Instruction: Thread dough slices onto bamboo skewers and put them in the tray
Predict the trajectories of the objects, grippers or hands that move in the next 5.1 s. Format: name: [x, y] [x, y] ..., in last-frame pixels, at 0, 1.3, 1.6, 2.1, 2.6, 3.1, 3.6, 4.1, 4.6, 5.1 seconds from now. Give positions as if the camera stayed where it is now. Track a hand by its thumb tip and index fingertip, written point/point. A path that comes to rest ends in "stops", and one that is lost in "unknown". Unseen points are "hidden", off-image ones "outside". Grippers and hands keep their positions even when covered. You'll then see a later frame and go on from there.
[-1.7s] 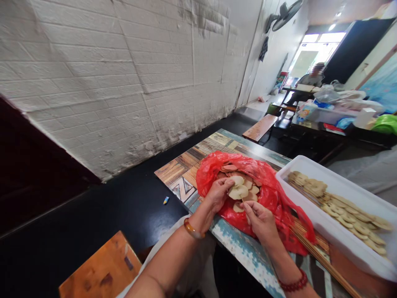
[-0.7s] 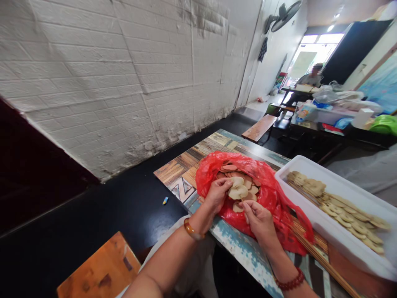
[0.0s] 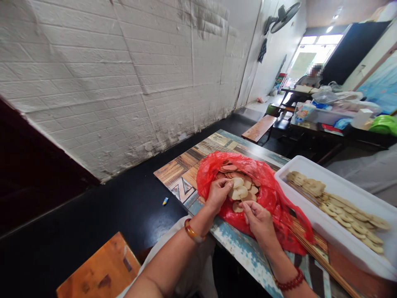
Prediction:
bamboo skewer with dough slices: [239, 193] [233, 187] [233, 188] [239, 193] [243, 194] [252, 190] [266, 185] stops
round dough slice: hidden hidden hidden hidden hidden hidden [241, 191] [252, 196] stops
left hand: [235, 183]/[236, 184] [231, 178]/[234, 178] [232, 179]/[235, 179] [237, 183]/[241, 184] [238, 183]/[241, 186] [235, 180]/[237, 180] [244, 198]/[245, 198] [248, 200]/[246, 195] [249, 203]/[245, 196] [246, 201]/[248, 195]
right hand: [243, 204]/[239, 208] [239, 205]/[236, 208] [239, 206]/[236, 209] [241, 204]/[238, 209] [243, 203]/[241, 210] [256, 199]/[252, 205] [270, 194]/[263, 197] stops

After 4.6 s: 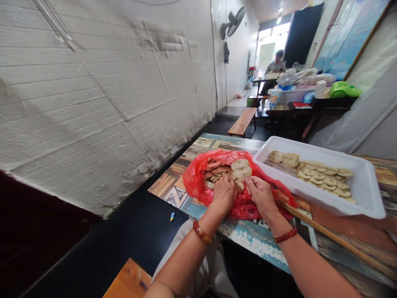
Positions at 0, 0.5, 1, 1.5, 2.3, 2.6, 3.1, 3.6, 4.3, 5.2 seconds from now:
bamboo skewer with dough slices: [242, 171] [243, 171] [233, 175] [234, 177] [237, 182] stops
round dough slice: [239, 185] [237, 186] [221, 164] [223, 159] [224, 161] [224, 161] [226, 162] [226, 163] [227, 163] [224, 164]
left hand: [236, 191]/[232, 187] [233, 191]/[234, 185] [221, 164]/[220, 165] [223, 160]/[222, 158] [224, 162]/[223, 161] [225, 163]/[224, 161] [226, 165]/[225, 162] [225, 166]/[226, 164] [227, 165]/[226, 162] [222, 163]/[221, 163]
right hand: [245, 177]/[242, 183] [246, 177]/[243, 182] [238, 183]/[236, 189] [237, 183]/[236, 191] [241, 188]/[241, 195] [241, 188]/[241, 196] [241, 188]/[240, 196] [240, 187]/[240, 195] stops

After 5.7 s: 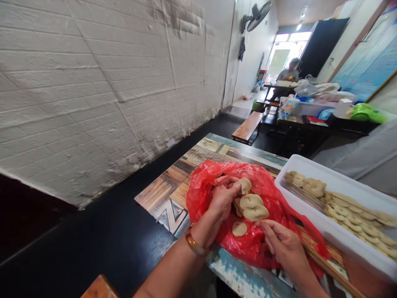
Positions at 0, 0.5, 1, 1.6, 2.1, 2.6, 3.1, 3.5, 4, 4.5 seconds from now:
bamboo skewer with dough slices: [254, 209] [256, 209] [256, 210] [255, 209] [256, 208] [256, 208] [254, 208] [255, 207] [255, 206] [248, 202]
left hand: [244, 185]/[239, 184] [246, 186]/[241, 183] [248, 187]/[242, 182] [245, 184]/[241, 179] [248, 186]/[243, 181] [248, 187]/[244, 183] [247, 186]/[244, 185] [246, 185]/[246, 185] [250, 186]/[252, 187] [245, 181]/[245, 183]

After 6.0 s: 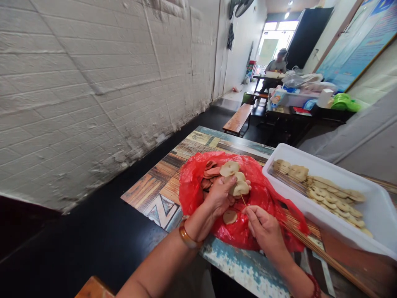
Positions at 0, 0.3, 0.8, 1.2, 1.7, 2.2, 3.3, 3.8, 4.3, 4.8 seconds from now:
bamboo skewer with dough slices: [240, 187] [244, 190] [244, 193] [236, 199] [239, 197] [249, 191] [243, 196] [251, 192] [269, 185] [267, 186]
round dough slice: [230, 170] [233, 167] [233, 165] [225, 172] [231, 176] [241, 172] [235, 177] [245, 175] [265, 168] [264, 170]
left hand: [238, 176]/[243, 177] [244, 181]/[248, 182] [235, 172]/[243, 174] [226, 168]/[233, 170] [235, 174]/[240, 176] [242, 180]/[246, 179] [241, 178]/[244, 179] [234, 176]/[239, 174] [231, 190]/[231, 188] [234, 185]/[232, 186]
right hand: [247, 210]/[243, 216] [249, 209]/[244, 216] [250, 209]/[246, 215] [245, 213]/[241, 220] [246, 212]/[243, 219] [255, 205]/[250, 211] [250, 210]/[245, 216] [258, 208]/[252, 211] [276, 202]/[266, 205] [276, 202]/[263, 205]

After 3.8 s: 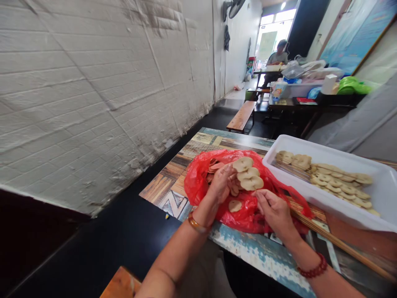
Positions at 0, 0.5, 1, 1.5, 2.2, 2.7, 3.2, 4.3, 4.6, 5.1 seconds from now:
bamboo skewer with dough slices: [250, 180] [265, 171] [264, 173] [261, 173] [261, 176] [261, 176] [260, 177] [257, 177] [255, 177] [246, 183]
round dough slice: [243, 165] [261, 156] [260, 158] [258, 159] [256, 162] [255, 162] [255, 162] [249, 161] [247, 161] [238, 169]
round dough slice: hidden hidden hidden hidden [227, 191] [227, 191] [227, 193] [228, 178] [232, 171] [229, 156]
left hand: [231, 166]/[237, 165] [232, 180]/[232, 179] [236, 176]/[235, 177] [226, 177]/[230, 177] [223, 187]/[224, 185] [220, 190]/[222, 191] [222, 190]/[225, 186] [225, 177]/[223, 174] [233, 169]/[232, 169] [230, 156]/[227, 156]
right hand: [256, 192]/[253, 197] [272, 186]/[264, 191] [272, 186]/[263, 191] [271, 189]/[261, 192] [269, 191]/[262, 194] stops

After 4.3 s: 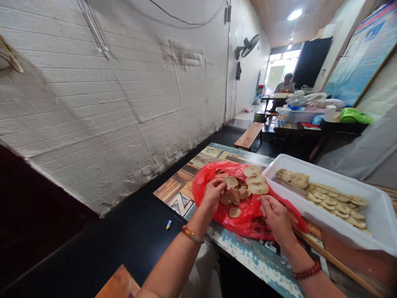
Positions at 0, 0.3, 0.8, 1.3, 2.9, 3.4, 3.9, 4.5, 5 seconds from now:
bamboo skewer with dough slices: [255, 185] [253, 184] [246, 190] stops
round dough slice: [249, 171] [247, 171] [240, 178] stops
round dough slice: [230, 182] [234, 176] [232, 164] [228, 164] [229, 164] [230, 165] stops
left hand: [228, 182]/[227, 181] [235, 176]/[234, 176] [234, 165]/[232, 166] [231, 166]/[229, 165] [231, 168]/[232, 166] stops

